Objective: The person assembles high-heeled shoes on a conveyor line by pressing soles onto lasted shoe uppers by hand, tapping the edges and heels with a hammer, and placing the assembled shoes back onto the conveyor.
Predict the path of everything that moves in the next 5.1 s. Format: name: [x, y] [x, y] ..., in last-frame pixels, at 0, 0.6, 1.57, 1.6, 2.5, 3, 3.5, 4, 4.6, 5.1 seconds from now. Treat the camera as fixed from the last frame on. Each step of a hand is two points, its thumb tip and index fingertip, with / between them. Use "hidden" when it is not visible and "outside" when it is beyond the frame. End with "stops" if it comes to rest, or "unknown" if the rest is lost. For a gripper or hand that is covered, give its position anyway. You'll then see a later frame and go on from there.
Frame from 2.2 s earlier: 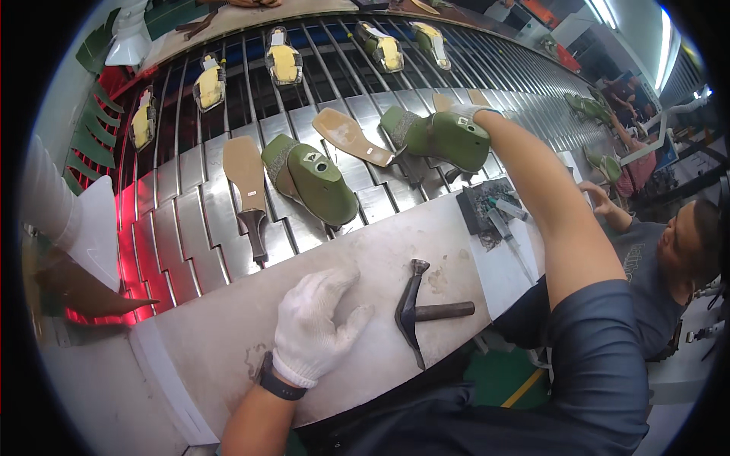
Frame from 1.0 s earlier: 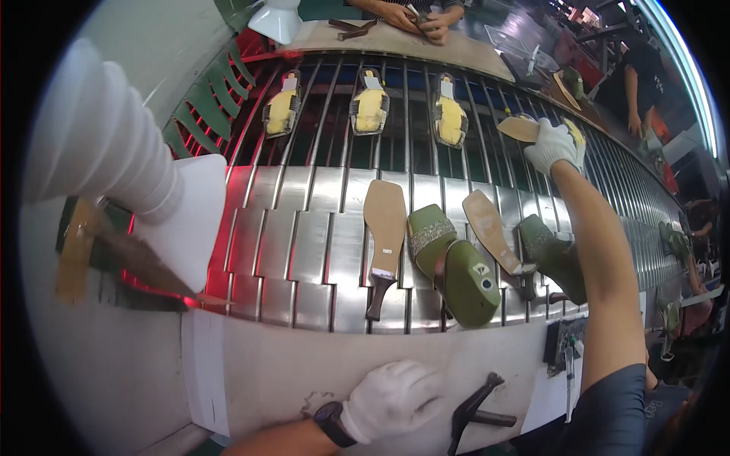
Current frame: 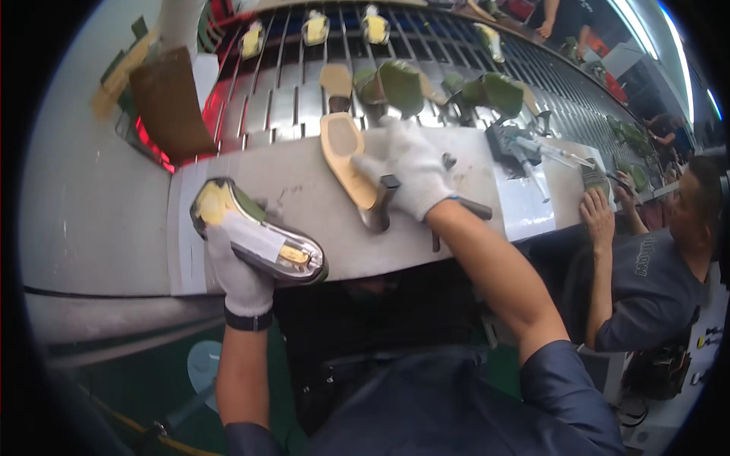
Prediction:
tan sole with metallic high heel: [351, 165] [331, 164] [368, 273] [368, 270] [423, 195] [454, 252] [347, 292] [352, 298] [352, 305] [363, 240]
silver shoe upper on green last: [257, 231] [251, 246] [262, 207] [263, 208] [262, 204] [308, 206] [304, 238] [316, 258] [307, 246] [317, 247]
left hand: [211, 225]/[236, 193] [211, 252]/[235, 210] [262, 208]/[255, 167] [263, 208]/[254, 167] [283, 217]/[259, 168] [285, 174]/[277, 109] [299, 245]/[304, 172] [365, 363]/[337, 209] [250, 234]/[334, 199] [290, 148]/[352, 130]
right hand: [361, 153]/[384, 133] [346, 171]/[348, 196] [372, 316]/[359, 308] [370, 314]/[357, 306] [395, 226]/[391, 210] [439, 255]/[415, 237] [335, 309]/[320, 315] [340, 326]/[334, 334] [335, 323]/[331, 330] [358, 239]/[340, 242]

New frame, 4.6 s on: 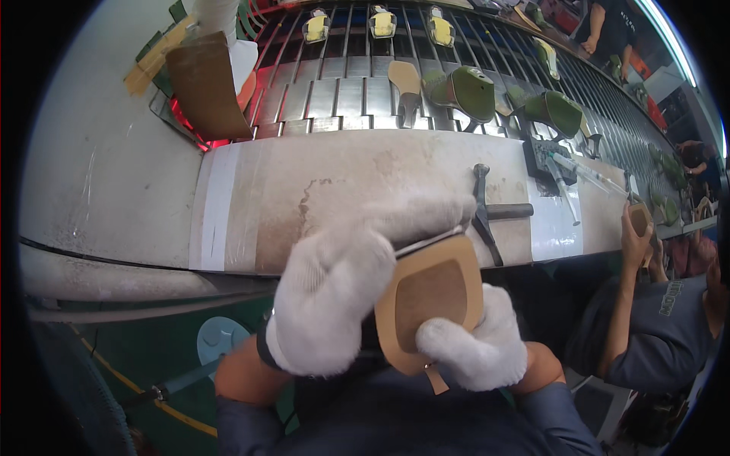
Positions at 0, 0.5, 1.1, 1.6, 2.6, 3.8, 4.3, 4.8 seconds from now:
tan sole with metallic high heel: [431, 306] [457, 245] [409, 281] [329, 328] [353, 259] [383, 242] [374, 247] [350, 231]
silver shoe upper on green last: [413, 245] [403, 245] [376, 235] [336, 267] [357, 201] [383, 178] [348, 223] [334, 227]
left hand: [386, 230]/[440, 202] [407, 144]/[454, 136] [354, 254]/[372, 190] [275, 269]/[281, 250] [330, 263]/[326, 241] [372, 204]/[368, 186] [365, 197]/[369, 164] [297, 149]/[363, 168]
right hand: [415, 323]/[403, 328] [452, 243]/[424, 243] [430, 288]/[423, 294] [345, 348]/[356, 331] [372, 265]/[373, 249] [406, 235]/[405, 216] [390, 253]/[396, 171] [378, 257]/[351, 203]

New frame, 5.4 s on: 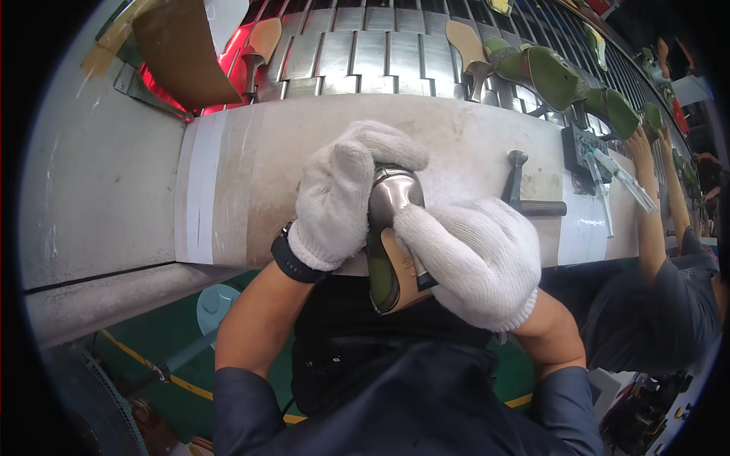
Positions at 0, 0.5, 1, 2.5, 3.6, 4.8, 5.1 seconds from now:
tan sole with metallic high heel: [399, 242] [398, 227] [448, 225] [458, 231] [398, 265] [416, 273] [418, 273]
silver shoe upper on green last: [380, 234] [372, 225] [410, 231] [417, 218] [397, 213] [381, 199] [398, 202]
left hand: [348, 139]/[415, 154] [374, 101]/[398, 113] [430, 115]/[437, 100] [435, 125]/[424, 104] [408, 266]/[398, 211] [405, 261]/[399, 212] [404, 260]/[402, 217]
right hand: [422, 259]/[404, 209] [454, 145]/[441, 149] [441, 148]/[454, 136] [414, 159]/[422, 126] [418, 258]/[409, 237] [427, 238]/[413, 205] [438, 234]/[407, 167]

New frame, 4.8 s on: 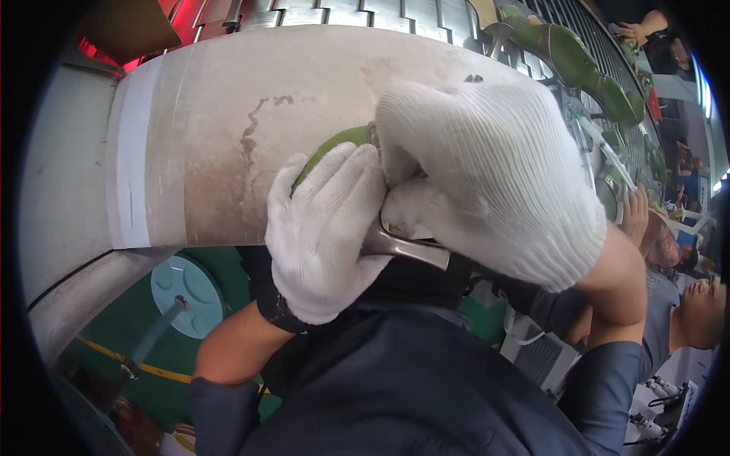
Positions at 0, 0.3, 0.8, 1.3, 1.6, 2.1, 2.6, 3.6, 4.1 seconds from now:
tan sole with metallic high heel: [399, 242] [401, 241] [403, 196] [399, 207] [394, 230] [424, 189] [449, 145] [441, 156] [458, 147]
silver shoe upper on green last: [354, 148] [376, 153] [402, 153] [403, 155] [400, 159] [430, 142] [427, 133] [426, 145] [440, 142]
cobbler's hammer: hidden hidden hidden hidden hidden [500, 173] [564, 153] [551, 157] [510, 237]
left hand: [378, 225]/[377, 165] [376, 223]/[383, 172] [373, 217]/[390, 141] [369, 227]/[399, 152] [378, 217]/[398, 158] [412, 204]/[409, 113] [419, 176]/[442, 72] [405, 190]/[440, 94] [424, 184]/[453, 83]
right hand: [415, 199]/[403, 156] [424, 193]/[397, 107] [420, 186]/[419, 113] [414, 204]/[412, 122] [416, 198]/[409, 135] [502, 174]/[520, 131] [534, 139]/[516, 110] [509, 171]/[499, 126] [455, 217]/[485, 177]

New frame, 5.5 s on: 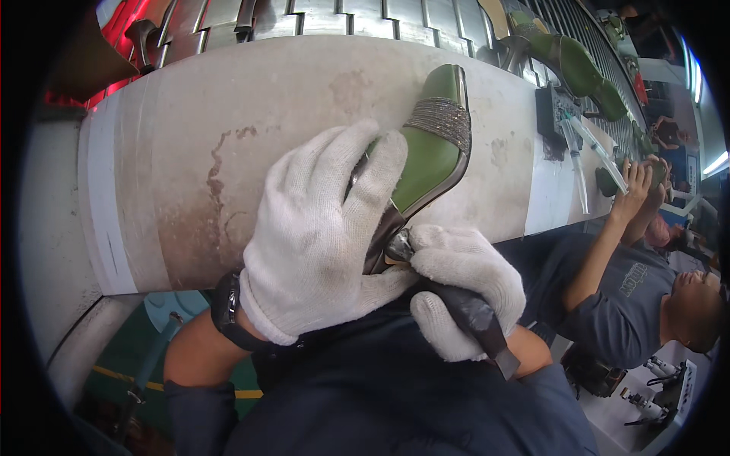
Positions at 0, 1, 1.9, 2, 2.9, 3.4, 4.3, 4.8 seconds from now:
tan sole with metallic high heel: [413, 217] [423, 166] [522, 223] [524, 214] [340, 199] [326, 172] [322, 173] [334, 187]
silver shoe upper on green last: [416, 165] [409, 141] [495, 234] [492, 233] [276, 194] [275, 186] [280, 189] [286, 200]
cobbler's hammer: [459, 306] [520, 79] [619, 356] [628, 348] [486, 285] [463, 360] [464, 334] [476, 190]
left hand: [387, 250]/[405, 130] [408, 175]/[403, 76] [511, 234]/[595, 147] [508, 237]/[591, 153] [381, 269]/[342, 250] [352, 263]/[358, 252] [357, 274]/[361, 270] [365, 276]/[371, 277]
right hand: [416, 287]/[424, 251] [498, 60]/[475, 52] [563, 409]/[624, 342] [574, 403]/[636, 328] [450, 301]/[450, 257] [419, 346]/[408, 338] [413, 338]/[416, 298] [435, 229]/[418, 198]

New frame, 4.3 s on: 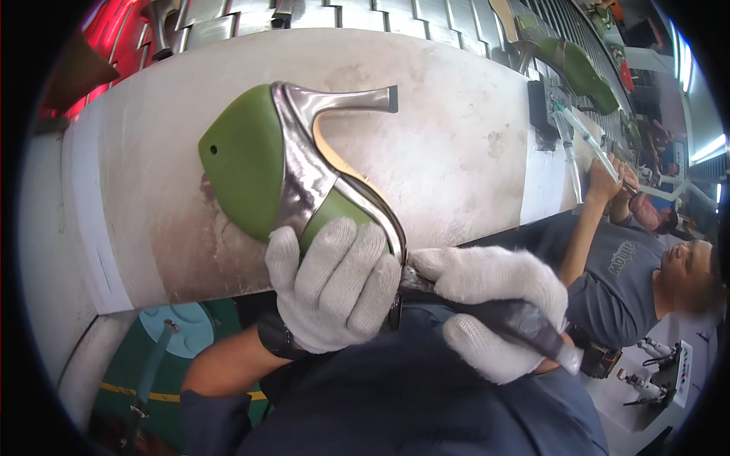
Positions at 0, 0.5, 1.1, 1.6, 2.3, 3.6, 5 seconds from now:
tan sole with metallic high heel: [342, 165] [351, 175] [340, 169] [361, 189] [342, 174] [246, 223] outside
silver shoe upper on green last: [299, 182] [299, 178] [285, 175] [295, 188] [296, 203] [236, 163] outside
cobbler's hammer: [490, 313] [493, 185] [462, 129] [418, 68] [482, 203] [453, 147] [453, 147]
tan sole with metallic high heel: [506, 25] [506, 25] [506, 25] [506, 25] [506, 25] [506, 25] outside
left hand: [378, 264]/[389, 259] [386, 266]/[398, 266] [401, 280]/[406, 272] [378, 252]/[375, 252] [396, 264]/[361, 225] [85, 306]/[126, 180] [330, 232]/[327, 194]
right hand: [444, 321]/[449, 283] [458, 218]/[438, 188] [388, 170]/[380, 157] [341, 144]/[313, 128] [420, 256]/[377, 214] [468, 163]/[373, 150] outside

